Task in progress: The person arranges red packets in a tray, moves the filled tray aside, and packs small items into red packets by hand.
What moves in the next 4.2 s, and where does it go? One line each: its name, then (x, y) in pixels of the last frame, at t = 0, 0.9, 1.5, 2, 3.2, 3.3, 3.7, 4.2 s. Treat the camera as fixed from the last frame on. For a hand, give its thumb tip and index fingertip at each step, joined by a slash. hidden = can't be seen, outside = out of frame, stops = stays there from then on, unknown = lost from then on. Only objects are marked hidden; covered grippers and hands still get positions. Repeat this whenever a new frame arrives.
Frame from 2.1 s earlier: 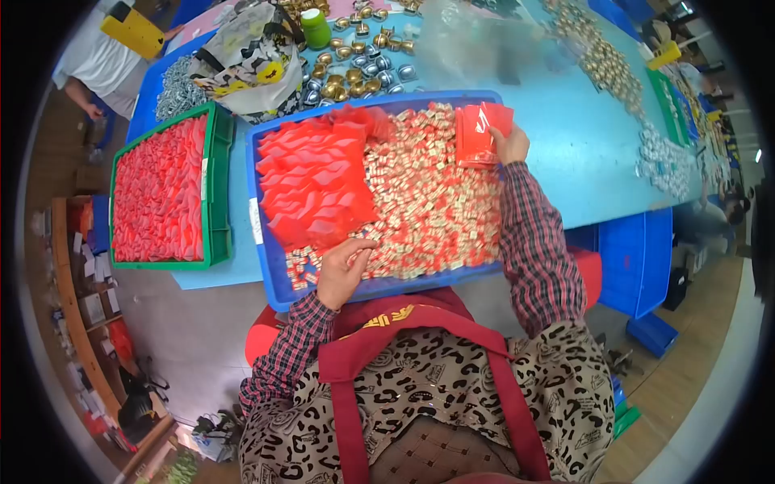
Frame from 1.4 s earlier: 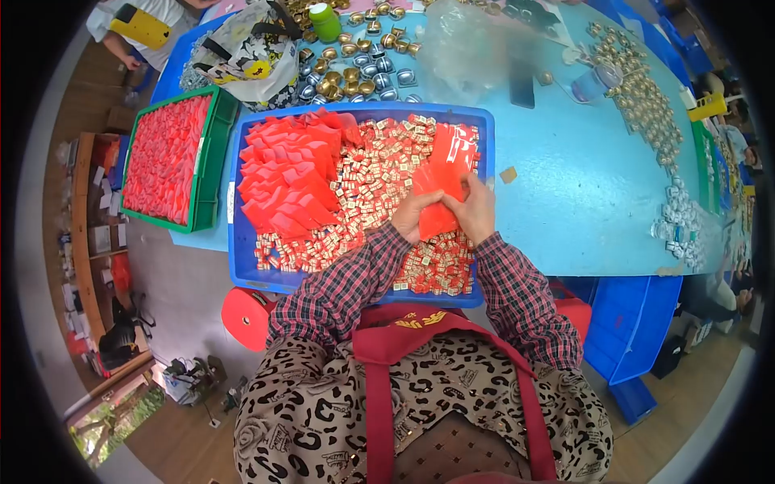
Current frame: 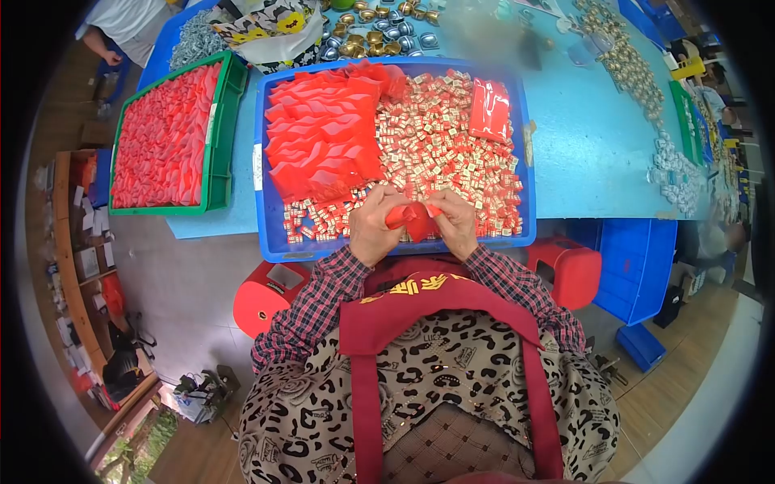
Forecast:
bunch of flat red packets: (396, 218) (372, 213) (361, 226) (275, 256) (326, 218) (362, 214) (376, 217) (367, 210)
red packet: (418, 220) (388, 196) (361, 203) (288, 209) (286, 193) stops
left hand: (407, 218)/(408, 206) (368, 213)/(372, 199) (356, 217)/(360, 207) (280, 247)/(275, 230) (348, 212)/(343, 197) (364, 211)/(364, 197) (369, 219)/(376, 205) (359, 212)/(364, 196)
right hand: (428, 212)/(421, 206) (407, 147)/(405, 141) (376, 206)/(374, 195) (297, 204)/(295, 197) (403, 178)/(404, 177) (404, 188)/(406, 185) (430, 162)/(429, 154) (386, 184)/(379, 170)

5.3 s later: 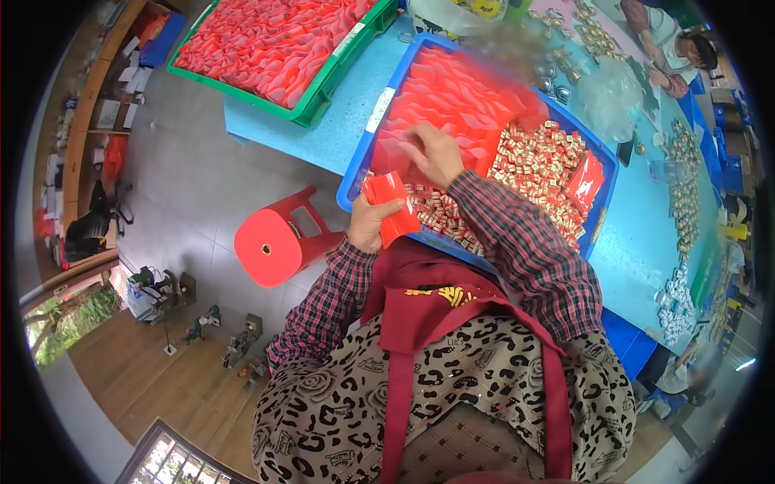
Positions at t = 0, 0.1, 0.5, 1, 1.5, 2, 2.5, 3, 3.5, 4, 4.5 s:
bunch of flat red packets: (391, 206) (402, 206) (419, 202) (478, 227) (493, 219) (444, 215) (379, 222) (432, 216) (485, 234) (492, 228) (485, 222)
red packet: hidden hidden (470, 209) (486, 226) (493, 210) (466, 208) (386, 163) stops
red packet: hidden hidden hidden hidden hidden hidden hidden (454, 202) (520, 223) (511, 225) (504, 213)
left hand: (401, 204)/(393, 184) (410, 202)/(401, 183) (448, 214)/(446, 196) (475, 227)/(488, 219) (483, 218)/(500, 206) (447, 219)/(457, 196) (386, 219)/(382, 198) (449, 211)/(443, 187) (486, 230)/(496, 200) (484, 233)/(500, 219) (475, 222)/(491, 209)
right hand: (403, 150)/(406, 146) (409, 173)/(416, 171) (495, 201)/(498, 199) (515, 226)/(518, 221) (525, 206)/(525, 196) (481, 204)/(480, 198) (390, 165)/(397, 160) (466, 200)/(473, 204) (538, 221)/(538, 216) (523, 219)/(521, 210) (515, 206)/(517, 196)

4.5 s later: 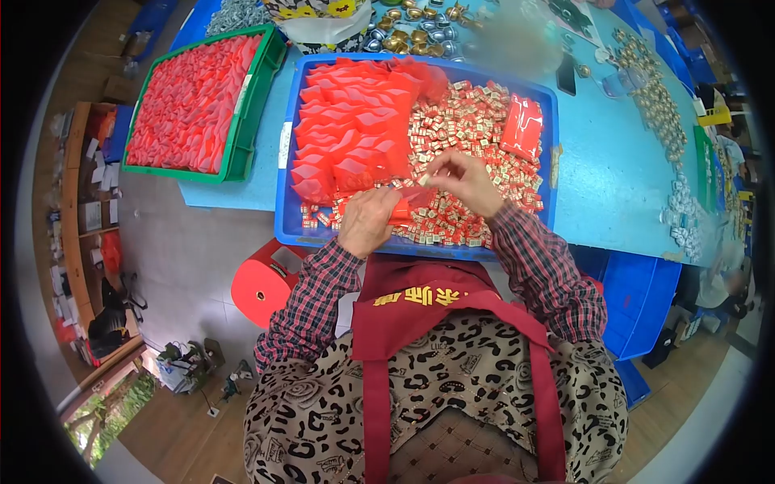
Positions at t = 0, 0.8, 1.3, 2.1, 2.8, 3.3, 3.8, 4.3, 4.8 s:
bunch of flat red packets: (398, 213) (307, 244) (329, 238) (372, 225) (407, 226) (404, 224) (304, 255) (304, 251) (351, 231)
red packet: (415, 197) (342, 193) (297, 199) hidden hidden hidden hidden hidden hidden
red packet: hidden hidden hidden (426, 200) (423, 209) (410, 202) (331, 209) (298, 205) hidden
left hand: (389, 217)/(398, 198) (311, 240)/(302, 219) unknown
right hand: (428, 185)/(428, 175) (354, 201)/(352, 196) (315, 199)/(315, 191) (451, 189)/(444, 181) (458, 172)/(459, 164) (419, 203)/(415, 189) (348, 214)/(346, 210) (309, 207)/(312, 201) (404, 198)/(405, 196)

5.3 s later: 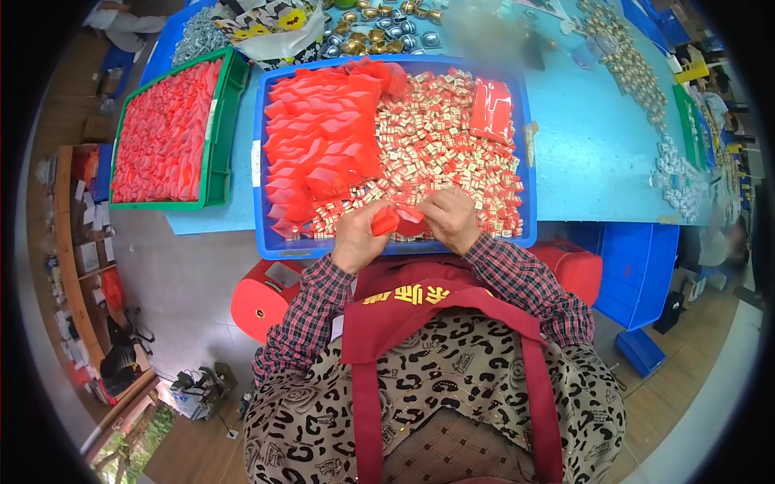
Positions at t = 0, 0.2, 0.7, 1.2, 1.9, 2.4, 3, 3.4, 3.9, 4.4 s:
bunch of flat red packets: (384, 221) (380, 218) (377, 221) (372, 223) (295, 264) (320, 245) (337, 228) (392, 229) (380, 224) (385, 232)
red packet: (411, 220) (407, 223) (390, 202) (373, 205) (315, 200) hidden hidden hidden hidden hidden
red packet: hidden hidden hidden hidden hidden hidden (407, 200) (420, 226) (397, 210) (391, 215)
left hand: (388, 225)/(389, 206) (385, 227)/(385, 209) (371, 224)/(373, 216) (364, 223)/(369, 211) (298, 256)/(293, 235) (321, 239)/(313, 222) (350, 217)/(344, 196) (393, 235)/(400, 211) (370, 236)/(374, 209) (372, 236)/(382, 216)
right hand: (422, 209)/(421, 207) (419, 212)/(417, 209) (421, 171)/(424, 164) (381, 210)/(375, 193) (327, 201)/(328, 196) (327, 221)/(330, 215) (424, 188)/(424, 182) (431, 218)/(427, 213) (434, 153)/(446, 150) (393, 207)/(389, 192)

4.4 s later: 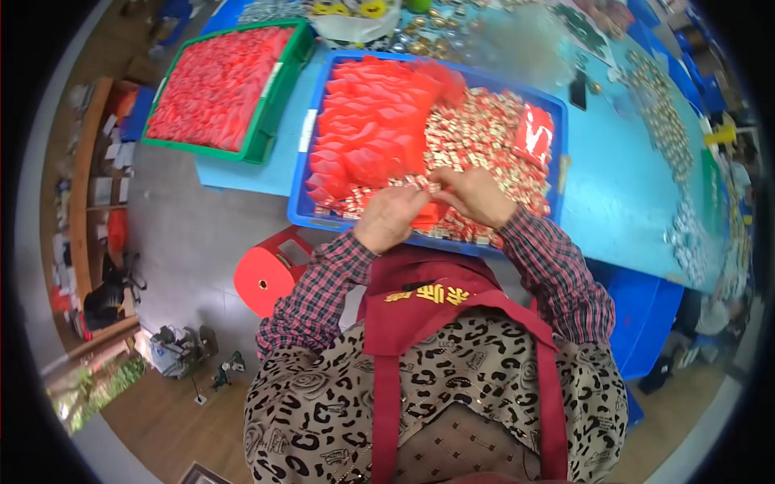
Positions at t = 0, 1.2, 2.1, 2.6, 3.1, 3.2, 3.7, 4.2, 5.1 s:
bunch of flat red packets: (424, 217) (353, 220) (427, 207) (426, 206) (429, 202) (433, 202) (416, 210) (332, 231) (369, 208)
red packet: (434, 202) (355, 176) hidden hidden hidden hidden hidden hidden hidden
red packet: hidden hidden (448, 220) (451, 211) (444, 189) (447, 191) (434, 189) (362, 182) hidden
left hand: (410, 218)/(425, 201) (355, 212)/(347, 197) (424, 213)/(443, 186) (421, 211)/(433, 191) (421, 207)/(429, 185) (423, 205)/(433, 184) (407, 212)/(419, 191) (322, 231)/(316, 215) (374, 205)/(370, 188)
right hand: (437, 194)/(436, 180) (375, 181)/(378, 174) (474, 199)/(472, 192) (456, 209)/(456, 200) (457, 168)/(458, 161) (454, 182)/(452, 174) (443, 192)/(442, 184) (367, 181)/(366, 177) (441, 175)/(441, 171)

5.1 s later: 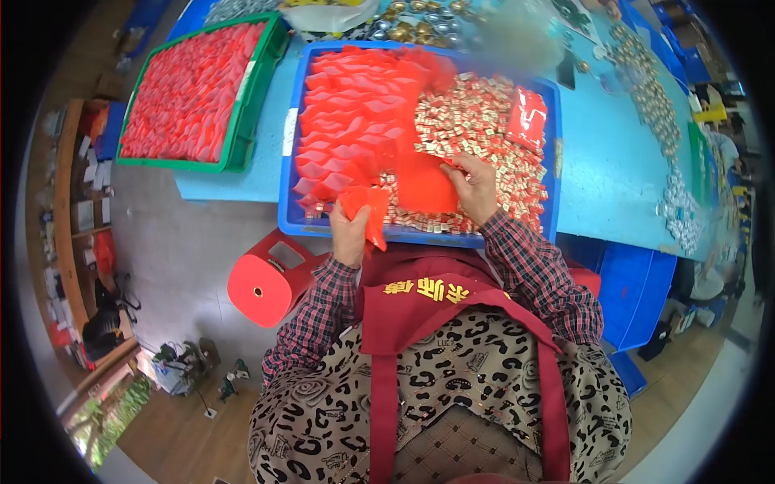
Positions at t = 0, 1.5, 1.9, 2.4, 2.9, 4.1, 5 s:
bunch of flat red packets: (366, 212) (440, 203) (431, 197) (414, 211) (338, 236) (426, 207) (434, 205)
red packet: (426, 183) (457, 188) (437, 181) (425, 184) (374, 173) hidden hidden
red packet: hidden hidden hidden hidden hidden (456, 204) (447, 187)
left hand: (371, 208)/(364, 190) (423, 208)/(440, 186) (416, 197)/(429, 178) (396, 211)/(414, 187) (334, 235)/(327, 215) (424, 214)/(443, 184) (419, 205)/(436, 189)
right hand: (441, 171)/(440, 167) (484, 155)/(482, 147) (458, 176)/(456, 164) (439, 193)/(437, 185) (391, 173)/(387, 169) (471, 203)/(462, 191) (479, 166)/(476, 159)

